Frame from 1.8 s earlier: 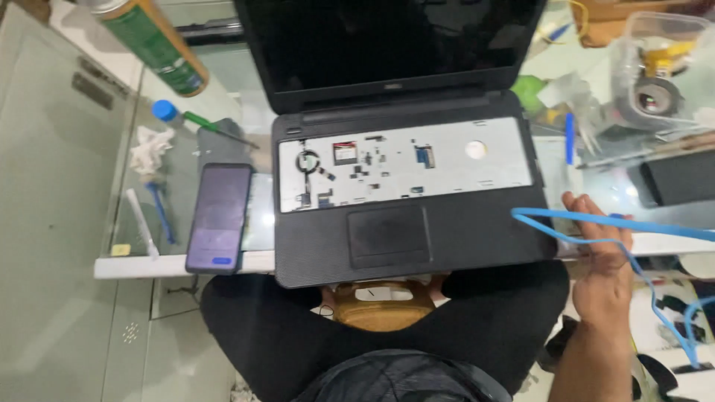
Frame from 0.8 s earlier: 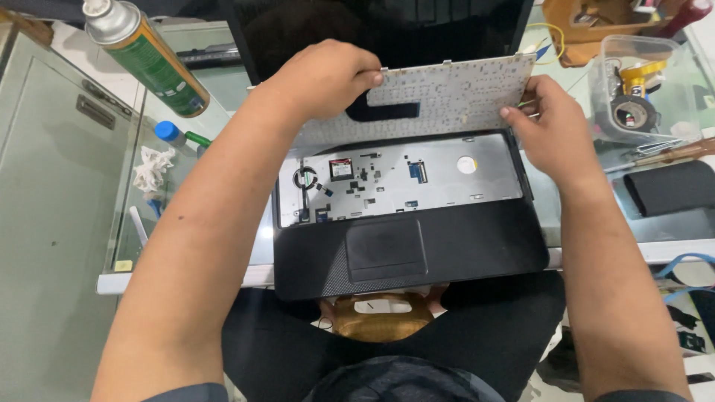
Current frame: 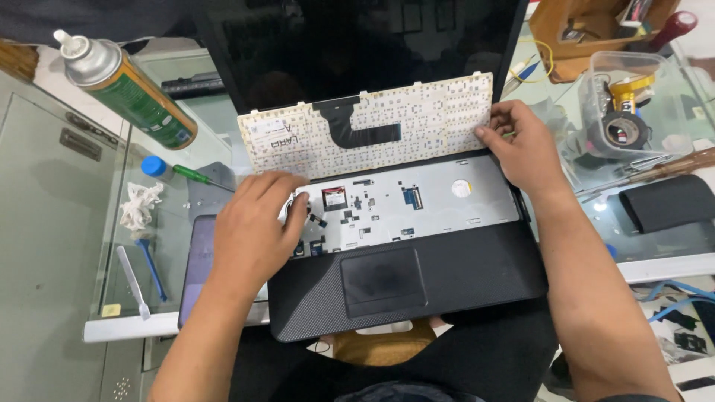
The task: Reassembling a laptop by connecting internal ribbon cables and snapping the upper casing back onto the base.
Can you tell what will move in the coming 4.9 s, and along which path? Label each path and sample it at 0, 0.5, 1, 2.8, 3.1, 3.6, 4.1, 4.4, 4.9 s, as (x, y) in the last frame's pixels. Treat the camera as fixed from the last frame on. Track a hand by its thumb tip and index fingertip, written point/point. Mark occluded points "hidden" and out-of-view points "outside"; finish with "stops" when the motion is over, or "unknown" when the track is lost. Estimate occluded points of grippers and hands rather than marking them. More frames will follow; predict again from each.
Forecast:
left hand: (303, 196)/(305, 182) (281, 239)/(284, 224) (283, 262)/(283, 242) (276, 242)/(277, 225) (276, 243)/(279, 231) (279, 260)/(281, 248) (287, 256)/(292, 247) (292, 249)/(298, 247) (272, 259)/(281, 253)
right hand: (480, 130)/(491, 111) (480, 134)/(491, 112) (369, 201)/(358, 172) (405, 360)/(412, 357) (348, 234)/(347, 232) (303, 239)/(299, 236) (301, 233)/(298, 233) (303, 229)/(302, 229) (303, 235)/(300, 237)

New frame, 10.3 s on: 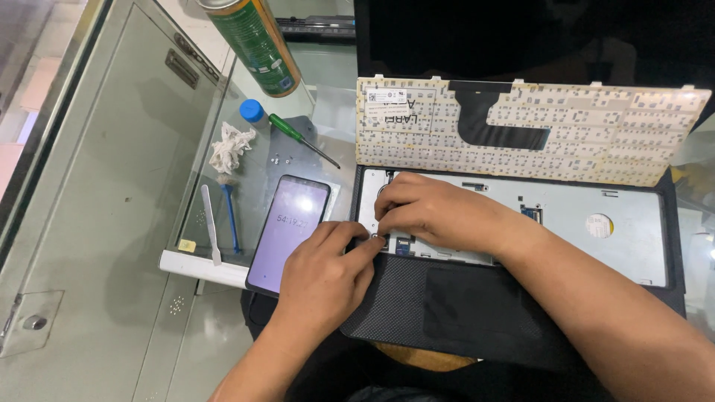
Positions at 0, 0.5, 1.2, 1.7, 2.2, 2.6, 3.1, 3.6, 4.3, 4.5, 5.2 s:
left hand: (366, 252)/(379, 240) (364, 251)/(376, 248) (358, 246)/(373, 240) (359, 263)/(376, 253) (365, 258)/(371, 251) (365, 268)/(381, 248) (364, 324)/(372, 301) (377, 296)/(384, 269) (376, 253)/(383, 257) (375, 251)/(386, 255) (371, 239)/(392, 238)
right hand: (389, 232)/(382, 233) (383, 232)/(379, 227) (383, 232)/(376, 231) (380, 232)/(378, 233) (384, 238)/(382, 234) (387, 237)/(379, 236) (431, 178)/(402, 189) (513, 338)/(493, 311) (500, 348)/(482, 318) (500, 345)/(482, 319) (505, 342)/(485, 321)

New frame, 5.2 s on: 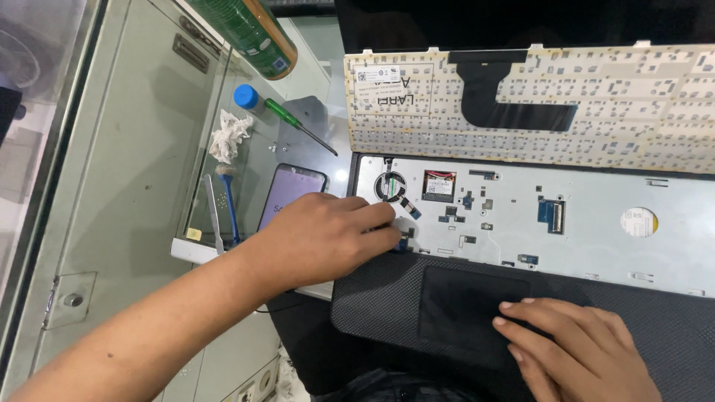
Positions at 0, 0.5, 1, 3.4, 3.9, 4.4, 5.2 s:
black tweezers: hidden hidden hidden outside (376, 292) (351, 239) (380, 242)
left hand: (369, 229)/(390, 229) (380, 230)/(373, 246) (410, 246)/(396, 244) (378, 307)/(390, 302) (414, 300)/(419, 279) (337, 249)/(344, 240) (374, 243)/(356, 252)
right hand: (516, 346)/(494, 322) (512, 348)/(490, 320) (523, 350)/(498, 324) outside (423, 312)/(422, 307) (418, 224)/(400, 211) (426, 247)/(393, 225)

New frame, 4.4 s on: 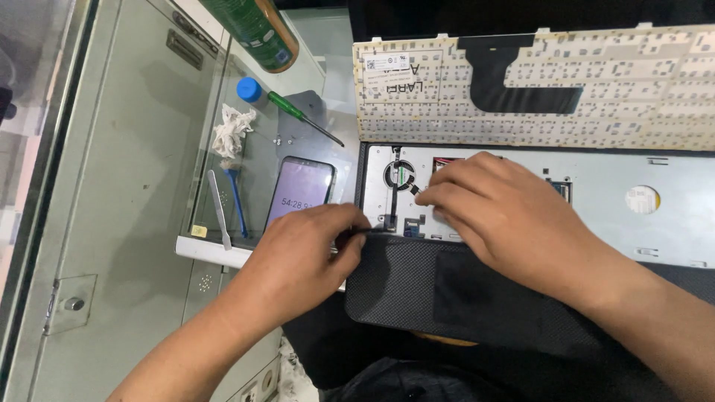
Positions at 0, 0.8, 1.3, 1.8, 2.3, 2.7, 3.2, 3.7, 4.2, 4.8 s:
black tweezers: (372, 231) (397, 233) (396, 232) (394, 235) (399, 235) (397, 231) stops
left hand: (359, 241)/(364, 233) (393, 235)/(374, 245) (386, 232)/(380, 238) (381, 237)/(375, 242) (390, 233)/(380, 241) (386, 230)/(371, 244) (387, 227)/(376, 243) (388, 225)/(382, 242) (389, 224)/(379, 244) (388, 227)/(372, 246)
right hand: (438, 213)/(421, 201) (443, 237)/(410, 216) (440, 232)/(411, 213) (442, 241)/(405, 228) (452, 227)/(413, 210) (450, 220)/(420, 209) (432, 229)/(418, 220) (440, 236)/(414, 230) (453, 241)/(411, 236) (452, 256)/(413, 232)

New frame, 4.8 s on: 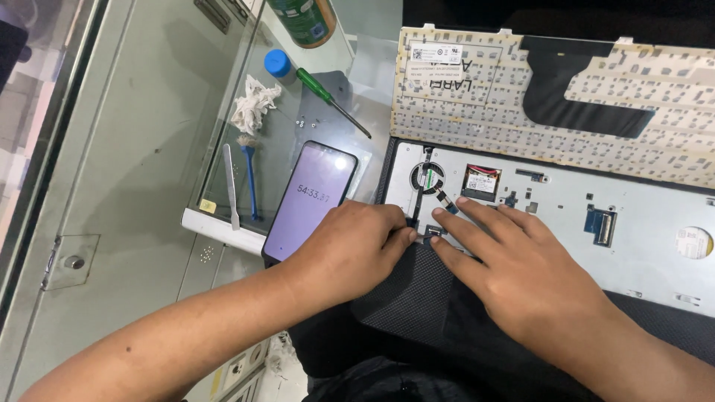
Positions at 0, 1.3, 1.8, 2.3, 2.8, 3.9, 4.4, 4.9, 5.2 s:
right hand: (473, 274)/(435, 242) (481, 276)/(434, 241) (476, 283)/(435, 243) (475, 282)/(435, 243) (482, 275)/(444, 237) (490, 272)/(444, 234) (493, 272)/(443, 234) (496, 268)/(438, 242) (467, 263)/(435, 237)

